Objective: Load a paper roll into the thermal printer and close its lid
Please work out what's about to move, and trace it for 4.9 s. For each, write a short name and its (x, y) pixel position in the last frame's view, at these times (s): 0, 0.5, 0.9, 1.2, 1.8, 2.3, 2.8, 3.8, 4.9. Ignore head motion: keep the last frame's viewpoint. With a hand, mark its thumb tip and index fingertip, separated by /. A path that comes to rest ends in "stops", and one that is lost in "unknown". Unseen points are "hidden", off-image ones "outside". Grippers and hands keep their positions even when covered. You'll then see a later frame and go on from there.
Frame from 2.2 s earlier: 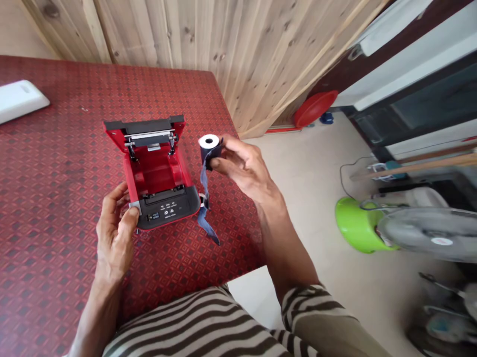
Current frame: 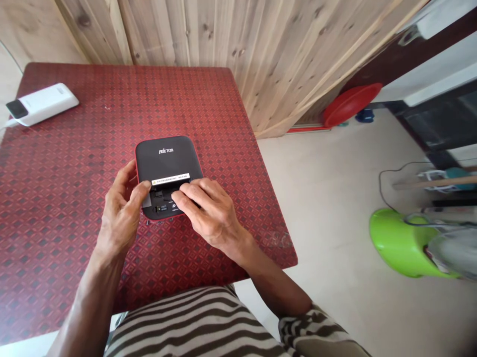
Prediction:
black paper roll with white core: hidden hidden hidden hidden (171, 176) (167, 175) (167, 176) (161, 166) (209, 154)
left hand: (151, 178)/(145, 158) (149, 181)/(142, 161) (149, 197)/(140, 173) (149, 196)/(145, 173) (147, 196)/(142, 174) stops
right hand: (181, 197)/(172, 200) (184, 194)/(176, 194) (213, 192)/(204, 183) (220, 187)/(213, 181) (220, 184)/(210, 181) (158, 162)/(158, 170) (165, 161)/(157, 163) (161, 169)/(154, 161) (216, 163)/(220, 155)

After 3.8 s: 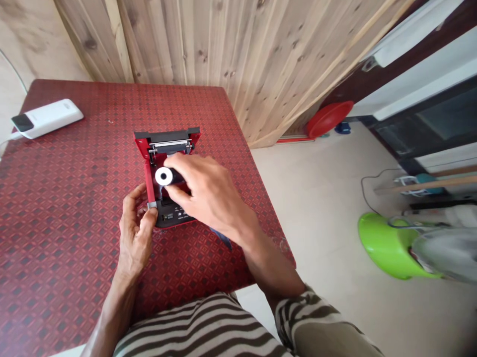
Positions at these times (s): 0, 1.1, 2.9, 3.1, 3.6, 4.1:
black paper roll with white core: (169, 177) (210, 164) stops
dark paper roll with bluish tail: (214, 206) (214, 206) (170, 184) (168, 183) (174, 186) (177, 189)
left hand: (154, 205)/(147, 186) (151, 205)/(147, 183) (153, 207)/(148, 186) (153, 206)/(148, 185) (133, 176)/(132, 166) (145, 154)/(143, 147)
right hand: (169, 179)/(162, 172) (216, 173)/(219, 166) (175, 175)/(164, 178) (174, 174)/(164, 176) (177, 209)/(171, 207) (190, 204)/(182, 208)

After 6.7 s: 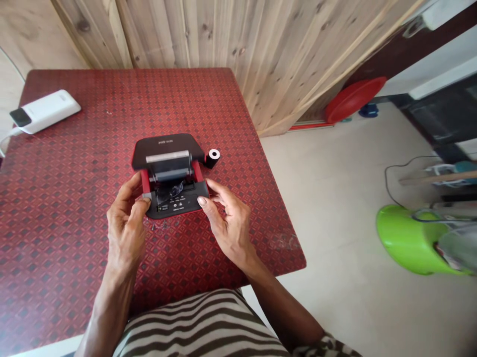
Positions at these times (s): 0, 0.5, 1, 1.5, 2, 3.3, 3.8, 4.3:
red and black thermal printer: (171, 178) (168, 171) (169, 173) (167, 172) (168, 169) (170, 172) stops
black paper roll with white core: (213, 157) (213, 157) (213, 157) (213, 157) (213, 157) (175, 175) (171, 176) (170, 174)
dark paper roll with bluish tail: (171, 183) (168, 175) (167, 171) (228, 203) (213, 205) stops
left hand: (148, 195)/(145, 173) (148, 196)/(144, 175) (147, 197)/(144, 175) (146, 196)/(144, 175) (146, 195)/(143, 174) (147, 198)/(144, 176) (147, 196)/(145, 176) (109, 109)/(117, 109)
right hand: (199, 199)/(203, 181) (173, 168)/(167, 171) (169, 172)/(163, 170) (219, 211)/(220, 196) (224, 187)/(222, 174) (174, 166)/(169, 175) (180, 173)/(158, 173) (182, 196)/(177, 199)

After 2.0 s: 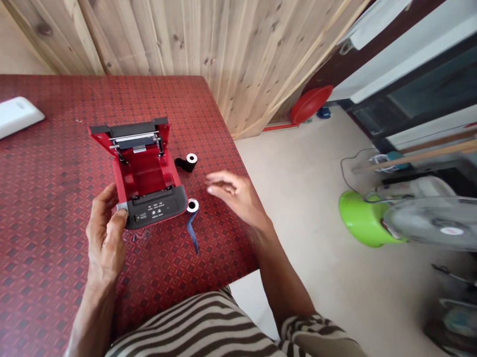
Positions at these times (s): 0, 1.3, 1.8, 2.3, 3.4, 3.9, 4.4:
black paper roll with white core: (191, 162) (154, 182) (148, 184) (147, 182) hidden hidden hidden
left hand: (122, 206)/(119, 184) (124, 209)/(121, 186) (124, 206)/(121, 186) (74, 119)/(85, 118) (135, 189)/(123, 164) (127, 207)/(118, 180) (128, 208)/(122, 181)
right hand: (202, 190)/(200, 177) (152, 174)/(148, 182) (157, 180)/(135, 182) (160, 203)/(155, 206) (169, 201)/(158, 205) (178, 199)/(179, 186) (188, 195)/(189, 180)

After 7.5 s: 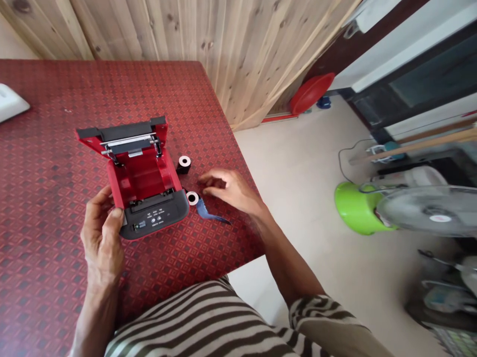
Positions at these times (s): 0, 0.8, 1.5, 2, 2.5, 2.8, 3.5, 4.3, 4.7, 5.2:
red and black thermal printer: (142, 180) (142, 184) (141, 184) (142, 186) (144, 190) (145, 189) (145, 189) (149, 190) (146, 188) (144, 185)
dark paper roll with bluish tail: (193, 199) (141, 184) (144, 185) (145, 190) (149, 195) hidden hidden hidden (147, 187) (146, 185)
left hand: (117, 208)/(112, 187) (120, 208)/(116, 188) (119, 208)/(116, 189) (78, 182)/(84, 163) (106, 157)/(104, 139) (130, 190)/(116, 167) (131, 191)/(118, 167) (122, 214)/(113, 188) (123, 212)/(114, 189) (121, 217)/(115, 196)
right hand: (201, 189)/(196, 181) (152, 183)/(142, 184) (145, 179)/(141, 186) (158, 210)/(148, 214) (157, 211)/(162, 212) (170, 215)/(163, 213) (166, 210)/(166, 212) (191, 204)/(183, 203) (194, 201)/(187, 202) (140, 173)/(137, 177)

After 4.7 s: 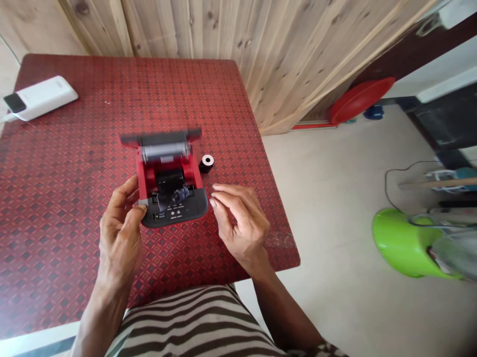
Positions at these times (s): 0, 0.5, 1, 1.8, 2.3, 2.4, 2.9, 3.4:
black paper roll with white core: (207, 164) (207, 164) (207, 164) (207, 164) (207, 164) (207, 164) (206, 160) (168, 181)
dark paper roll with bluish tail: (170, 180) (168, 178) (167, 178) (227, 204) (211, 203) (210, 204) (210, 204) hidden
right hand: (215, 201)/(208, 200) (164, 165)/(161, 169) (168, 176)/(164, 177) (226, 213)/(222, 199) (209, 212)/(204, 198) (213, 212)/(209, 193) (203, 168)/(203, 158) (181, 184)/(171, 177)

